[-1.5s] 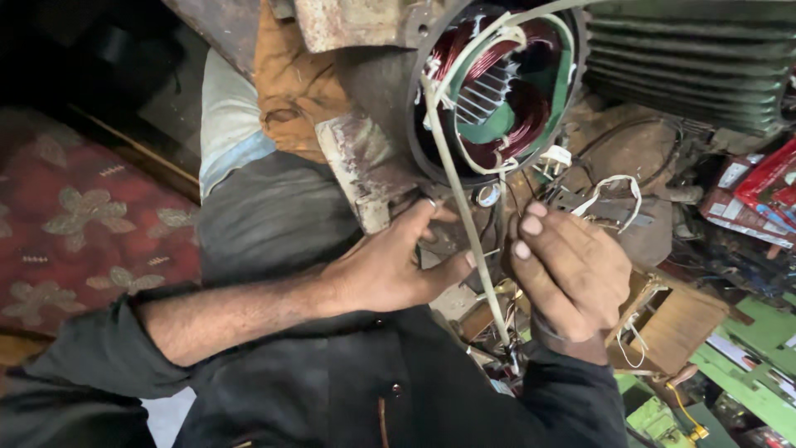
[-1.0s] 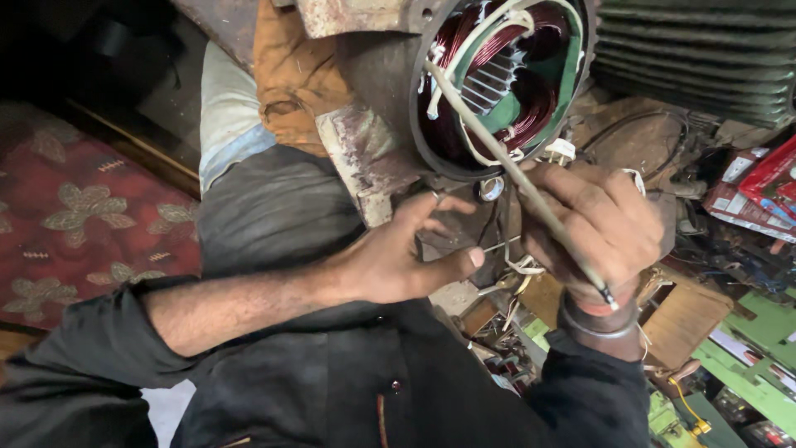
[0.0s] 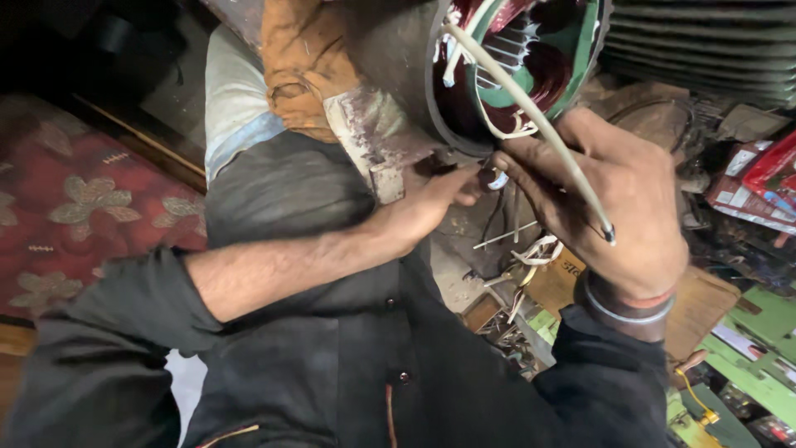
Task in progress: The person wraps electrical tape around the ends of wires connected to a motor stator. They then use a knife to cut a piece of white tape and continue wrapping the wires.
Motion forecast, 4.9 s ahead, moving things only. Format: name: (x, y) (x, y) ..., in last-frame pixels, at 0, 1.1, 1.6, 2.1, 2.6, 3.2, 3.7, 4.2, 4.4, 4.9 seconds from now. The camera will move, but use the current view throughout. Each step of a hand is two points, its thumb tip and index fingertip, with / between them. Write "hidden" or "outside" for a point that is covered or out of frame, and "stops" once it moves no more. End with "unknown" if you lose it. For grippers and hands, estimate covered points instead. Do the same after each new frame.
long white-sleeved copper lead wire: (537, 118) (506, 141) (463, 129) (432, 68) (423, 54) (410, 31) (408, 3) (405, 0) outside (465, 14)
left hand: (470, 166)/(483, 164) (471, 173)/(474, 156) (441, 211)/(439, 206) (498, 301)/(556, 290) (437, 174)/(462, 151) (417, 169)/(461, 145) (411, 163)/(466, 145) (408, 145)/(431, 128) (395, 149)/(420, 125) (372, 146)/(375, 116)
right hand: (512, 173)/(515, 141) (528, 204)/(541, 162) (464, 196)/(483, 188) (456, 178)/(467, 169) (474, 239)/(480, 232) (461, 284)/(463, 279) (475, 280)/(474, 273) (484, 278)/(482, 270) (480, 265)/(479, 258) (491, 316)/(506, 307)

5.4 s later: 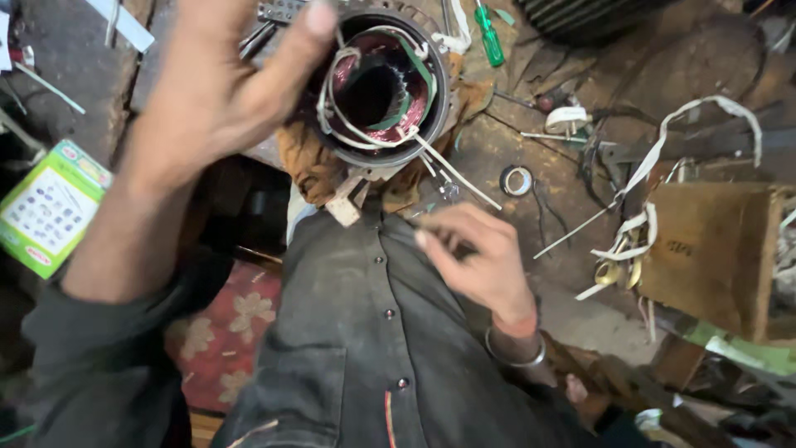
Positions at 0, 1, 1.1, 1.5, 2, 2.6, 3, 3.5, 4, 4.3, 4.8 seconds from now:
long white-sleeved copper lead wire: (370, 73) (449, 68) (446, 65) (479, 73) (436, 137) (485, 96) (567, 29) (555, 18) (531, 41) outside outside
right hand: (425, 236)/(430, 225) (517, 172)/(530, 144) (534, 162)/(563, 125) (541, 148)/(542, 129) (448, 310)/(431, 294) (499, 290)/(489, 280) (508, 234)/(502, 225) (504, 196)/(498, 183) (505, 134)/(519, 135) (505, 94)/(520, 92) (485, 85)/(488, 78)

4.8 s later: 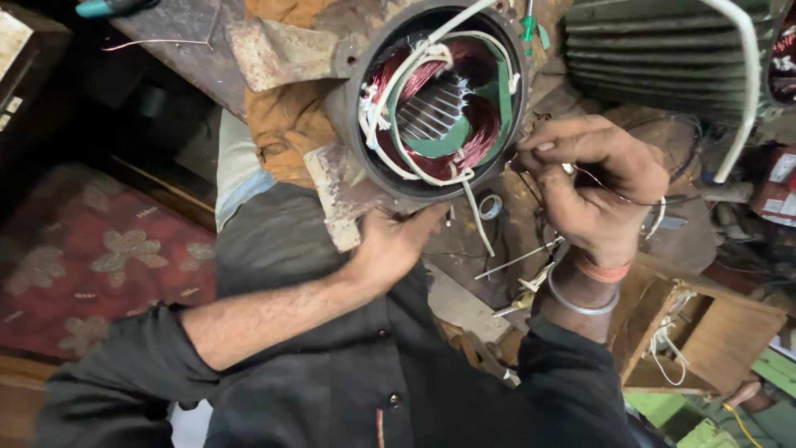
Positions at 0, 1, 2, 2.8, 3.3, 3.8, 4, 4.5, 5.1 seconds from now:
long white-sleeved copper lead wire: (744, 25) (670, 48) (651, 94) (633, 110) (636, 97) (613, 81) (599, 78) (596, 48) (666, 0)
left hand: (445, 206)/(448, 206) (447, 209)/(454, 214) (465, 266)/(469, 250) (443, 260)/(428, 258) (475, 274)/(436, 255) (474, 256)/(478, 228) (444, 243)/(444, 218) (456, 202)/(465, 199) (462, 203)/(470, 210)
right hand: (545, 160)/(552, 155) (534, 170)/(548, 171) (507, 253)/(527, 255) (489, 236)/(522, 256) (537, 205)/(566, 234) (542, 183)/(555, 214) (542, 200)/(553, 226) (517, 192)/(534, 216) (534, 171)/(548, 167)

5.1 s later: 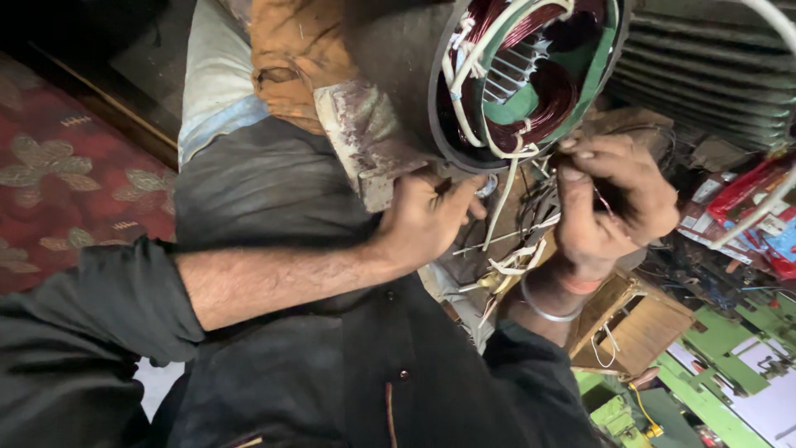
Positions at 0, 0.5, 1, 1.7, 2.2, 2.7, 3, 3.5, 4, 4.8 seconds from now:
long white-sleeved copper lead wire: (774, 15) (754, 30) (757, 260) (737, 258) (728, 260) (712, 232) (710, 200) (697, 177) (645, 152) (596, 129)
left hand: (480, 182)/(485, 191) (482, 184)/(488, 192) (476, 182)/(480, 178) (480, 177)/(479, 174) (475, 177)/(477, 177) (474, 181)/(480, 174) (460, 172)/(467, 170) (454, 174)/(441, 202) (443, 205)/(413, 218) (433, 230)/(417, 230)
right hand: (574, 164)/(589, 162) (563, 162)/(575, 171) (570, 164)/(585, 160) (539, 159)/(568, 152) (550, 166)/(560, 163) (527, 177)/(529, 163) (517, 176)/(520, 158) (565, 264)/(578, 258) (605, 183)/(602, 175) (570, 160)/(582, 151)

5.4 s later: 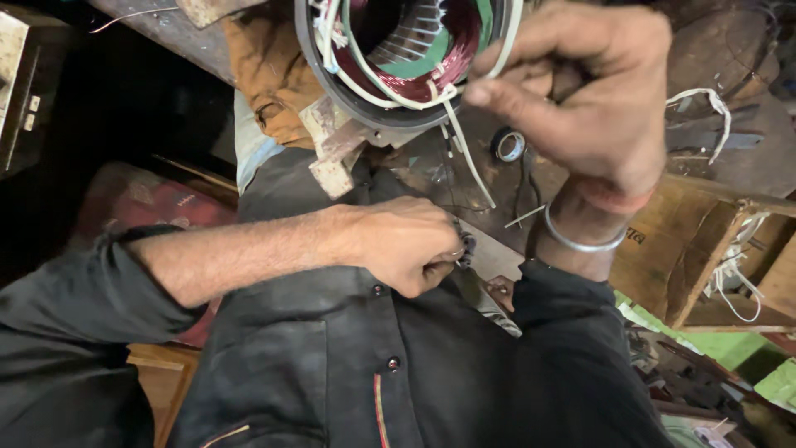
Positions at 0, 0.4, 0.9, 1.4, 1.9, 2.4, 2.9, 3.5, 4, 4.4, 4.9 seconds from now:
long white-sleeved copper lead wire: (514, 25) (525, 29) (459, 50) (467, 44) (437, 34) (444, 36) (427, 18) (428, 17) (419, 27) outside (420, 3)
left hand: (426, 272)/(422, 263) (467, 274)/(458, 262) (453, 276)/(449, 269) (424, 281)/(424, 271) (474, 290)/(451, 272) (365, 12)/outside outside (364, 18)/outside outside (421, 28)/outside (413, 58)/outside
right hand: (479, 76)/(493, 54) (482, 82)/(498, 57) (458, 103)/(475, 91) (478, 84)/(486, 64) (507, 79)/(515, 76) (421, 151)/(421, 134) (430, 138)/(429, 136) (437, 177)/(430, 167) (414, 154)/(415, 153) (405, 134)/(398, 126) (423, 135)/(421, 128)

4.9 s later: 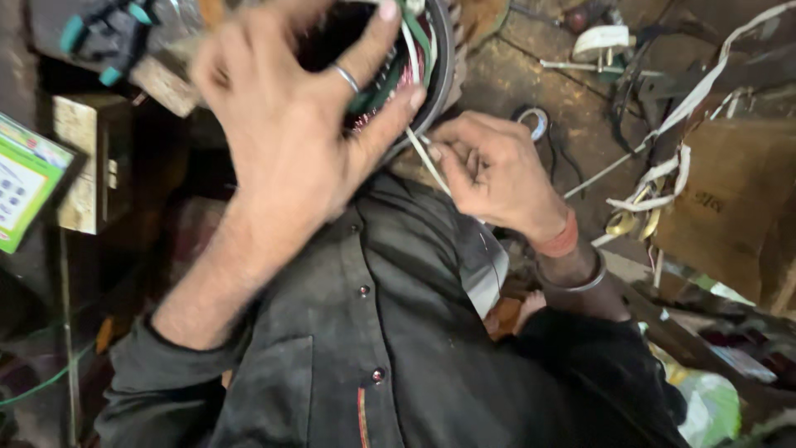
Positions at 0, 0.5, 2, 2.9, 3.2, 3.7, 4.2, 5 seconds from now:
long white-sleeved copper lead wire: (408, 40) (408, 46) (416, 34) outside outside outside outside outside
left hand: (402, 101)/(380, 21) (394, 94)/(371, 39) (383, 73)/(380, 9) (297, 11)/outside outside outside (307, 3)/outside (417, 48)/outside
right hand: (441, 154)/(438, 148) (457, 161)/(441, 148) (453, 175)/(456, 138) (442, 134)/(445, 120) (443, 139)/(446, 124) (437, 139)/(441, 127) stops

